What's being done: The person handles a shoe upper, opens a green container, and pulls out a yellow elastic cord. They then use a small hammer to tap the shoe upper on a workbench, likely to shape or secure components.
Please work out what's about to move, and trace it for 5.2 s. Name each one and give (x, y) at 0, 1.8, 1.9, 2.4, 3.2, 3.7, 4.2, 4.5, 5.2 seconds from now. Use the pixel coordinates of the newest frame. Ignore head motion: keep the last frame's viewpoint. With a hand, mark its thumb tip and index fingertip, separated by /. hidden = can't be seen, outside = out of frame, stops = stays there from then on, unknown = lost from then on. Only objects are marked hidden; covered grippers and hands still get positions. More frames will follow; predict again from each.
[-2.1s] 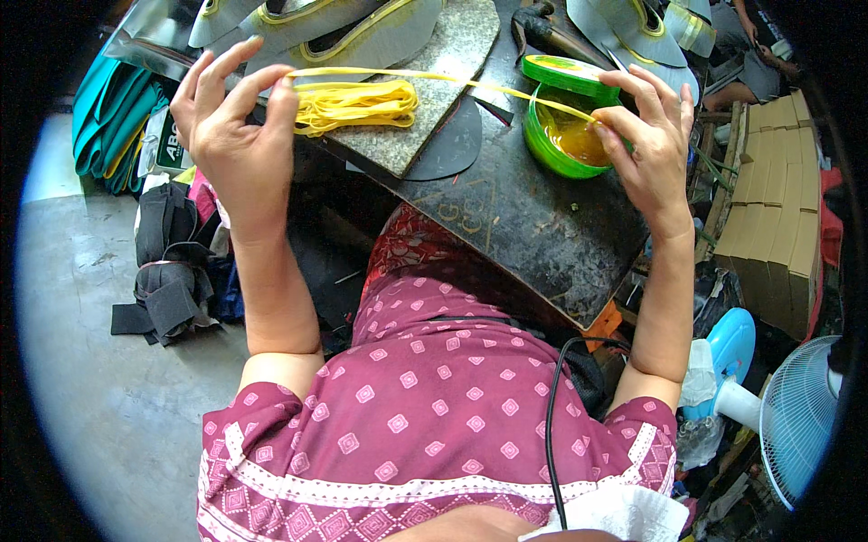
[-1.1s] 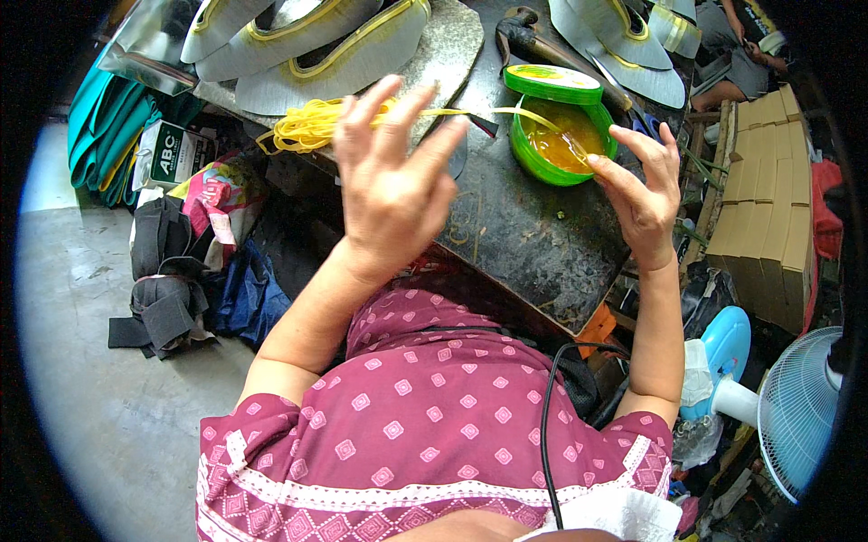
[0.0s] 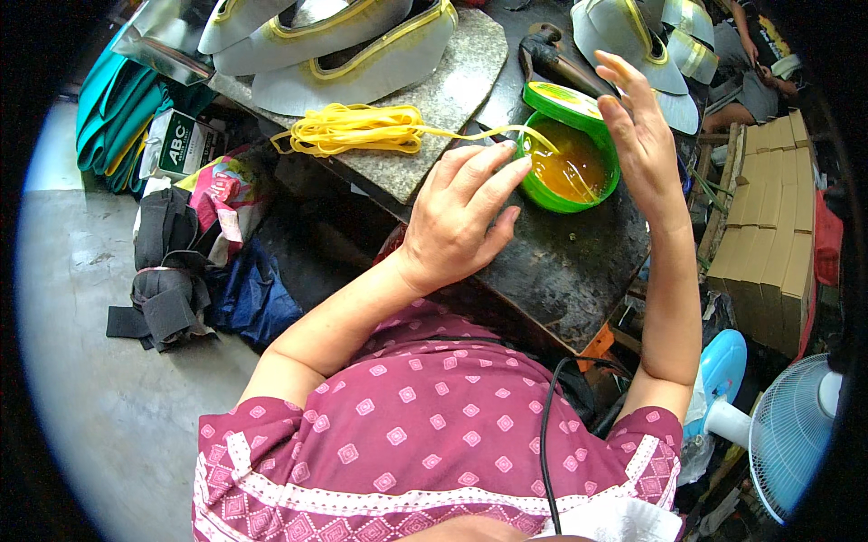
round green container: (568, 168) (545, 176) (544, 176) (555, 173) (561, 177) (561, 181) (561, 184) (556, 175) (545, 148)
green lid with white printed label: (567, 103) (568, 156) (568, 157) (573, 151) (577, 159) (581, 160) (574, 165) (577, 164) (555, 127)
left hand: (504, 208)/(526, 161) (522, 213)/(496, 140) (523, 213)/(496, 142) (553, 170)/(506, 109) (550, 166)/(501, 111) (550, 158)/(486, 101) (542, 157)/(475, 90) (534, 190)/(465, 105) (516, 176)/(522, 117)
right hand: (599, 101)/(607, 57) (563, 120)/(562, 69) (559, 125)/(560, 71) (559, 114)/(569, 56) (562, 84)/(561, 60) (560, 88)/(556, 60) (553, 96)/(552, 56) (617, 83)/(639, 41) (586, 175)/(597, 80)

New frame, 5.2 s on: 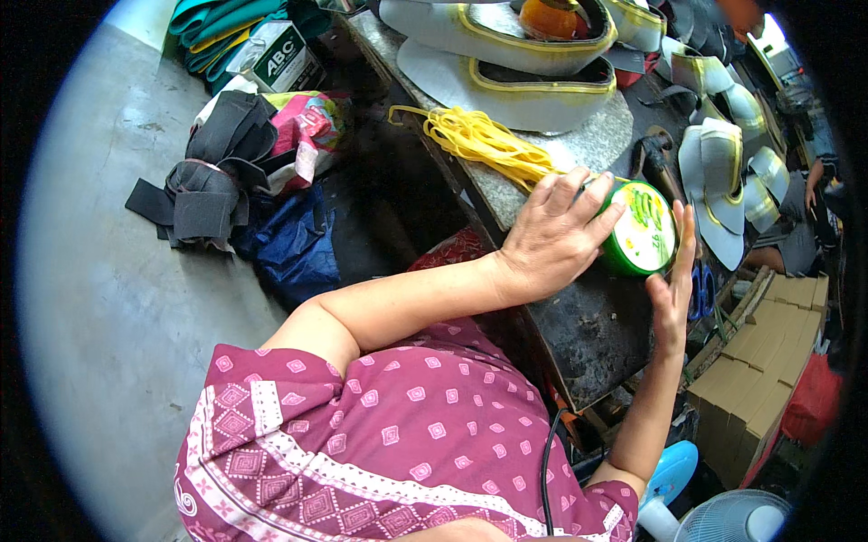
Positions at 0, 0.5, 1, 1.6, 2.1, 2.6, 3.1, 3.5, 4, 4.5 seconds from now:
left hand: (592, 247)/(624, 207) (605, 243)/(619, 222) (538, 254)/(554, 231) (565, 258)/(591, 238) (547, 112)/(558, 58) (556, 82)/(586, 50) (546, 63)/(561, 35) (415, 152)/(409, 131) (380, 179)/(373, 115) (406, 187)/(371, 130)
right hand: (651, 275)/(688, 203) (628, 257)/(658, 216) (663, 263)/(669, 224) (671, 243)/(677, 240) (678, 231)/(692, 186) (667, 258)/(702, 218) (654, 241)/(702, 212) (670, 257)/(711, 227) (676, 258)/(714, 229) (678, 257)/(714, 231)

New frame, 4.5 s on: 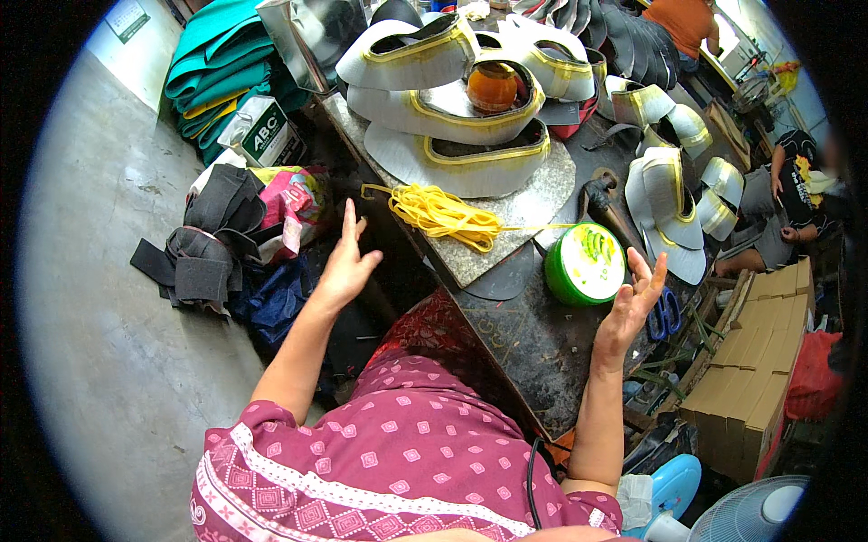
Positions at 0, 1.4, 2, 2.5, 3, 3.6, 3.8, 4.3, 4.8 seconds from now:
left hand: (381, 255)/(347, 204) (564, 224)/(573, 199) (554, 285)/(566, 233) (546, 306)/(572, 284) (546, 297)/(569, 268) (543, 289)/(556, 254) (536, 298)/(558, 275) (548, 317)/(580, 290) (565, 289)/(601, 266)
right hand: (626, 285)/(663, 253) (577, 276)/(641, 226) (642, 275)/(679, 240) (648, 269)/(681, 231) (624, 240)/(677, 197) (601, 261)/(658, 218) (616, 263)/(664, 231) (637, 271)/(688, 247) (645, 269)/(691, 250)

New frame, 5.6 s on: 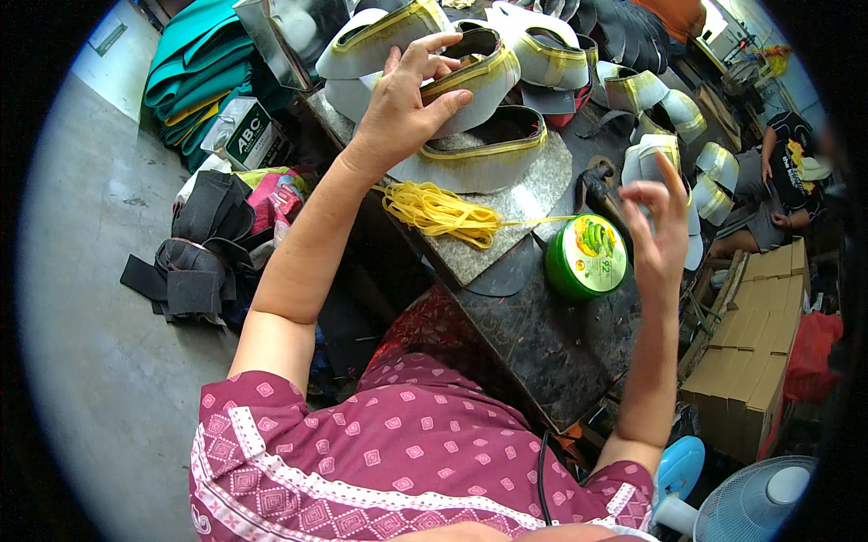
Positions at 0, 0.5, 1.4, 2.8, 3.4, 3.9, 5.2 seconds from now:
amber glue jar: (485, 75) (485, 75) (485, 75) (553, 76) (558, 328) stops
stack of grey shoe uppers: (434, 98) (423, 111) (420, 112) (423, 121) stops
left hand: (466, 98)/(460, 43) (455, 110)/(447, 58) (469, 121)/(467, 80) (481, 187)/(475, 144) (545, 365)/(559, 286) (545, 351)/(551, 285) (545, 351)/(555, 286)
right hand: (629, 204)/(654, 154) (535, 88)/(524, 59) (583, 102)/(580, 69) (566, 72)/(580, 46) (557, 352)/(579, 300) (559, 327)/(582, 268) (633, 338)/(579, 299)

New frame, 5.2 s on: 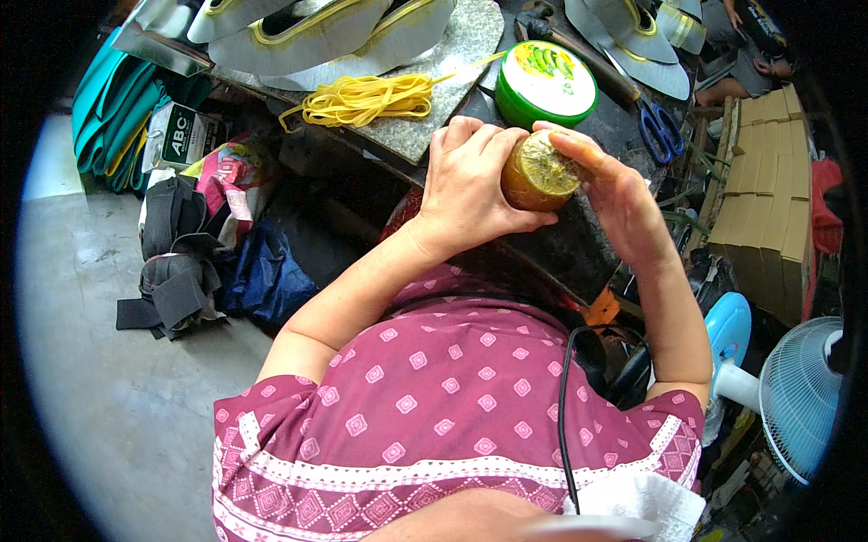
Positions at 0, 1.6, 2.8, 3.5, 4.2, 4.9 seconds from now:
amber glue jar: (541, 171) (542, 175) outside outside outside outside
grey shoe upper with yellow edge: (621, 24) (621, 24) (621, 24) (621, 24) (621, 24) (681, 13)
left hand: (541, 214)/(525, 135) (539, 221)/(526, 137) (571, 4)/outside (592, 5)/outside (511, 163)/(514, 118) (498, 155)/(498, 123)
right hand: (635, 163)/(555, 137) (595, 195)/(604, 104) (588, 75)/(600, 39) (587, 69)/(598, 38) (605, 47)/(625, 18) (745, 40)/(741, 25)

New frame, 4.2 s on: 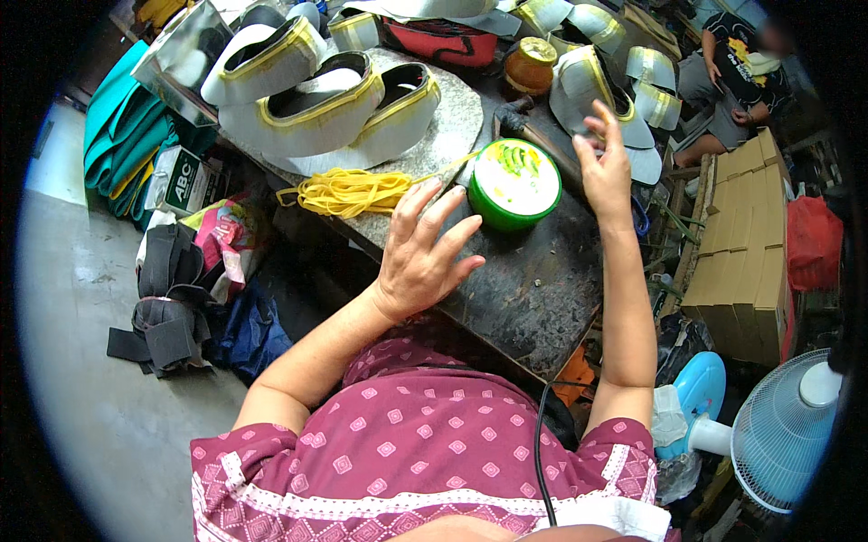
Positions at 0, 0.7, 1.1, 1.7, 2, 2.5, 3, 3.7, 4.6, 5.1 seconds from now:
round green container: (513, 191) (513, 191) (513, 191) (513, 191) (513, 191) (513, 191) (513, 191) (517, 188) (375, 150) (285, 146)
green lid with white printed label: (517, 178) (517, 178) (517, 178) (517, 178) (517, 178) (517, 178) (517, 178) (523, 174) (360, 129) (271, 124)
stack of grey shoe uppers: (315, 108) (315, 108) (315, 108) (315, 108) (333, 106) (394, 75) (376, 81) stops
grey shoe upper with yellow edge: (589, 89) (649, 92) (588, 131) (594, 147) stops
left hand: (479, 257)/(482, 218) (469, 248)/(470, 220) (468, 265)/(477, 248) (327, 162)/(233, 135) (338, 132)/(249, 92) (356, 84)/(304, 57) (265, 95)/(259, 89) (287, 95)/(266, 87) (411, 228)/(305, 103) (296, 163)/(230, 101)
right hand: (577, 135)/(597, 103) (711, 110)/(709, 93) (636, 127)/(657, 98) (608, 177)/(646, 136) (541, 213)/(596, 152) (514, 226)/(576, 147) (515, 228)/(581, 146) (512, 224)/(591, 133) (372, 174)/(438, 55) (415, 126)/(425, 62)

